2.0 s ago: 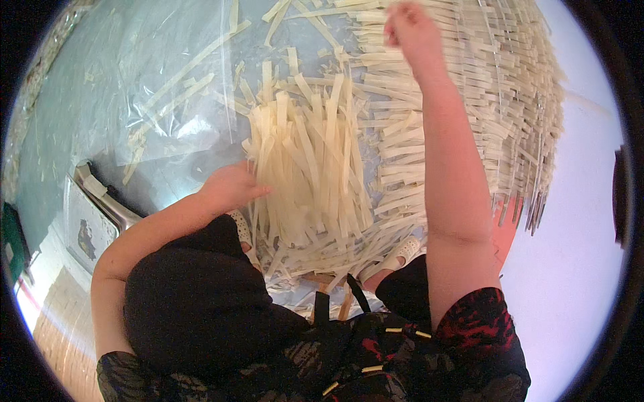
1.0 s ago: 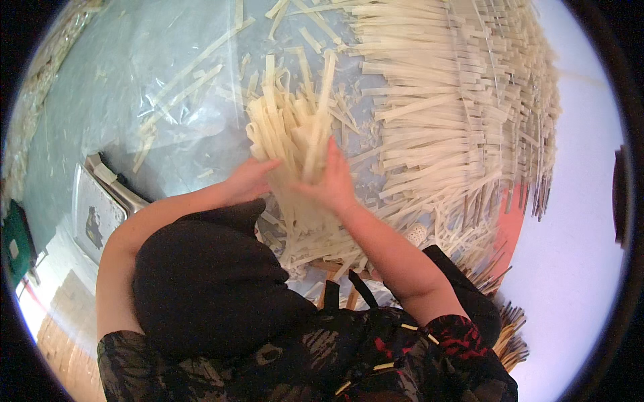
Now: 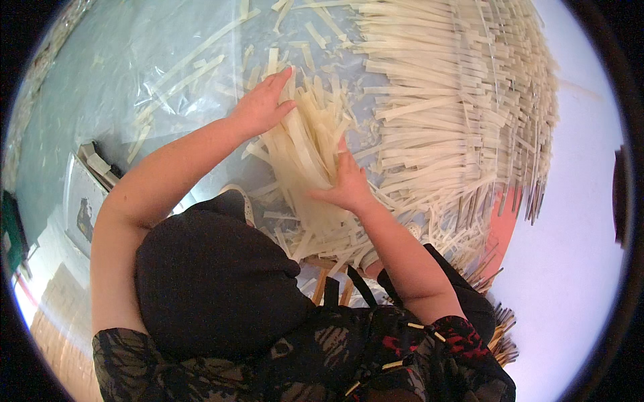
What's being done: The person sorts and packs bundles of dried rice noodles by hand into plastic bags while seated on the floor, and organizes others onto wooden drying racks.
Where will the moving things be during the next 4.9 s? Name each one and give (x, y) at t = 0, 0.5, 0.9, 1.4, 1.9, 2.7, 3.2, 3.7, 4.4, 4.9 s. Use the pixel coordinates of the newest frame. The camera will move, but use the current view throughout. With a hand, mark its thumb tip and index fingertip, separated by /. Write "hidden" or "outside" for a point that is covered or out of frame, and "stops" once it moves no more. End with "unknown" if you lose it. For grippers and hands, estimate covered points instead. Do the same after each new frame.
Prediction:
bundle of dried rice noodles: (312, 161) (307, 161) (301, 158) (307, 151) (319, 143) (348, 122) (345, 123) (362, 118) (405, 116) (286, 104)
clear plastic bag: (189, 80) (189, 80) (189, 80) (189, 80) (189, 80) (189, 80) (189, 80) (189, 80) (185, 99) (178, 113)
left hand: (292, 101)/(288, 71) (262, 144)/(241, 144) (288, 154)/(297, 154) (301, 154)/(306, 151) (299, 163)/(307, 144) (327, 136)/(330, 114) (320, 139)/(320, 116) (314, 109)/(314, 81) (219, 114)/(214, 111) (219, 94)/(224, 99)
right hand: (312, 195)/(348, 138) (338, 145)/(372, 118) (286, 186)/(325, 127) (302, 176)/(333, 123) (311, 162)/(351, 114) (336, 151)/(360, 106) (335, 150)/(338, 122) (366, 130)/(357, 111) (415, 131)/(401, 113) (286, 121)/(290, 84)

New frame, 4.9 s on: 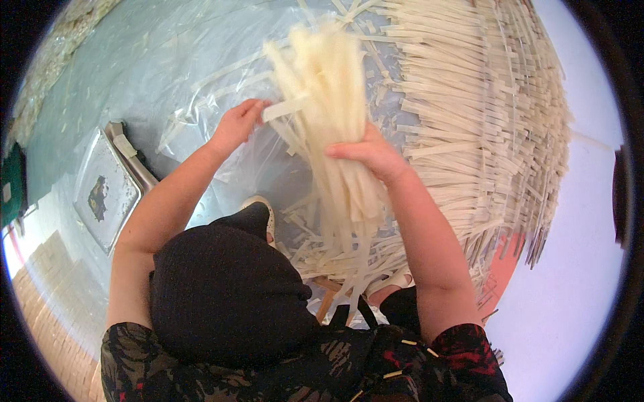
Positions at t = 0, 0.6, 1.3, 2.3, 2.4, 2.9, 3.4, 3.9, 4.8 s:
bundle of dried rice noodles: (334, 131) (324, 114) (247, 134) (312, 192) stops
clear plastic bag: (221, 116) (221, 109) (245, 99) (257, 117) stops
wooden drying rod: hidden hidden hidden (492, 168) (494, 169) (492, 204) (489, 240) (495, 227) (475, 220)
bundle of dried rice noodles: hidden hidden hidden (449, 158) (449, 158) (470, 210) (462, 242) (454, 229) (451, 233)
left hand: (264, 106)/(266, 111) (263, 113)/(275, 88) (277, 135)/(288, 121) (386, 140)/(391, 131) (421, 166)/(425, 157) (492, 137)/(515, 127) (485, 194)/(489, 174) (504, 204)/(504, 179) (406, 89)/(417, 104)
right hand: (332, 147)/(336, 111) (318, 118)/(312, 86) (237, 155)/(240, 112) (460, 238)/(464, 237) (460, 229)/(462, 232) (484, 284)/(487, 283) (488, 298)/(487, 285) (479, 283)/(476, 275) (497, 289)/(493, 275)

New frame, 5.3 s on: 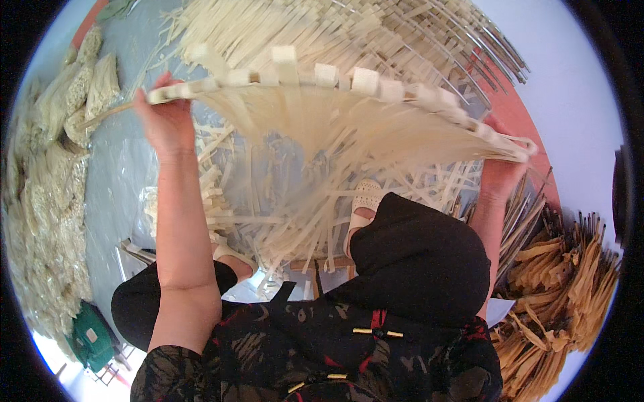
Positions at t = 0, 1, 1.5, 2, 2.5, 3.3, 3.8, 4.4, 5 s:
wooden drying rod: (322, 77) (329, 110) (302, 97) (301, 125) (298, 136) (350, 164) (389, 225) (519, 247) (509, 332)
bundle of dried rice noodles: (327, 121) (319, 135) (292, 135) (286, 165) (262, 162) (260, 166) (259, 158) (282, 170) (291, 178)
left hand: (145, 94)/(173, 75) (161, 101)/(195, 79) (121, 126)/(159, 96) (219, 118)/(212, 129) (353, 156)/(356, 140) (329, 137)/(329, 126) (330, 146)/(328, 135) (312, 135)/(309, 122) (306, 128)/(300, 123)
right hand: (528, 149)/(506, 126) (486, 145)/(466, 118) (484, 115)/(408, 85) (374, 143)/(377, 135) (372, 156)/(379, 162) (536, 207)/(542, 202) (481, 206)/(483, 184) (593, 300)/(600, 288) (497, 334)/(496, 336)

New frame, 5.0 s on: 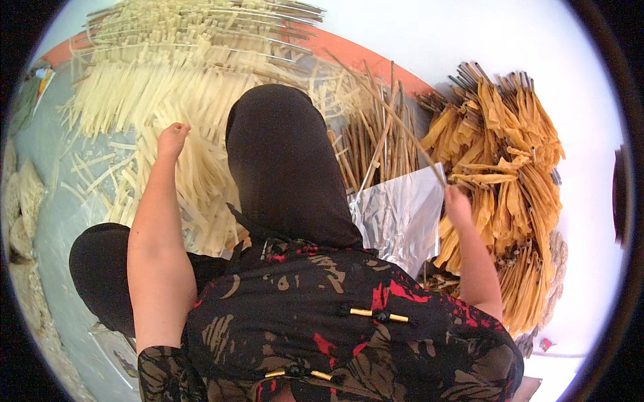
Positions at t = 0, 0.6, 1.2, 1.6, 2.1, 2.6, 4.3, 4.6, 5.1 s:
bundle of dried rice noodles: (196, 181) (197, 177) (189, 171) (187, 165) (187, 162) (187, 168) (185, 169) stops
left hand: (188, 126)/(184, 129) (169, 148)/(157, 149) (164, 172)/(148, 178) (178, 158)/(169, 164) (175, 146)/(163, 157) (182, 151)/(159, 161) (157, 168)/(161, 179) stops
right hand: (447, 192)/(449, 196) (409, 140)/(411, 135) (196, 145)/(213, 129) (167, 151)/(184, 129) (181, 165)/(189, 136) (149, 128)/(154, 124) (194, 126)/(204, 121) (187, 128)/(194, 126) (194, 65)/(195, 69)

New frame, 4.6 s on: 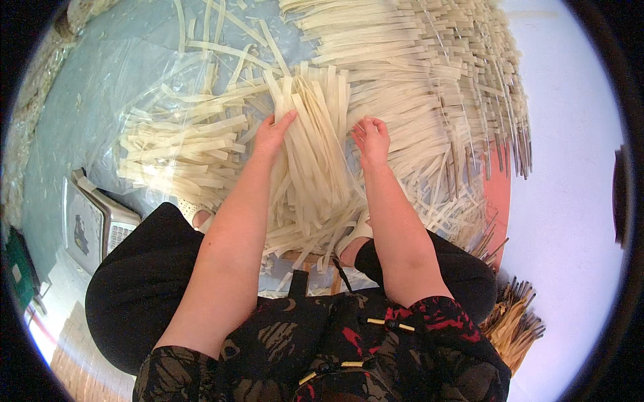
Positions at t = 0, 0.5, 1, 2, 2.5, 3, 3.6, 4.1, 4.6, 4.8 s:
clear plastic bag: (156, 126) (156, 126) (156, 126) (156, 126) (157, 117) (154, 137) (139, 139) (129, 127) (137, 127) (137, 122)
bundle of dried rice noodles: (314, 146) (314, 143) (325, 144) (327, 141) (342, 146) (353, 131) (207, 135) (194, 144) (179, 139) (181, 138)
left hand: (294, 113)/(283, 115) (292, 112)/(283, 116) (322, 103)/(328, 112) (345, 135)/(331, 126) (196, 124)/(197, 108) (189, 142)/(185, 124) (142, 113)/(150, 112) (152, 133)/(153, 118) (171, 140)/(171, 126) (186, 122)/(186, 100)
right hand: (365, 117)/(367, 116) (449, 96)/(443, 97) (315, 152)/(342, 115) (319, 150)/(354, 120) (343, 146)/(364, 115) (355, 141)/(359, 121) (232, 142)/(227, 99) (198, 135)/(187, 104) (205, 140)/(219, 94) (204, 152)/(213, 119)

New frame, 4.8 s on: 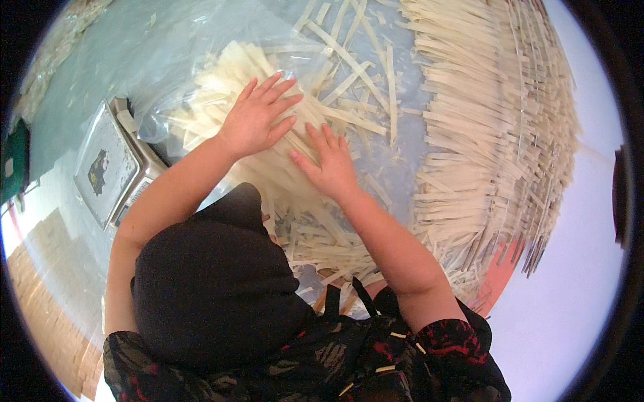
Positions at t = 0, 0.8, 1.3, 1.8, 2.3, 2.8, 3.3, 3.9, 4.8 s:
clear plastic bag: (231, 88) (210, 88) (207, 96) (227, 85) stops
bundle of dried rice noodles: (277, 131) (285, 144) (277, 150) (274, 140) stops
handful of loose noodle strips: (357, 58) (357, 58) (357, 58) (419, 86) (395, 58) (367, 39) (391, 54) (320, 97) (443, 184)
left hand: (290, 117)/(300, 94) (274, 115)/(278, 104) (271, 108)/(278, 96) (288, 92)/(294, 82) (309, 31)/(303, 9) (350, 101)/(354, 94) (316, 110)/(329, 101) (306, 114)/(314, 104) (309, 112)/(319, 96)
right hand: (295, 156)/(313, 125) (324, 110)/(317, 79) (355, 151)/(348, 123) (402, 114)/(420, 96) (383, 85)/(392, 79) (359, 64)/(368, 63) (412, 97)/(410, 85) (356, 122)/(354, 111) (432, 217)/(434, 206)

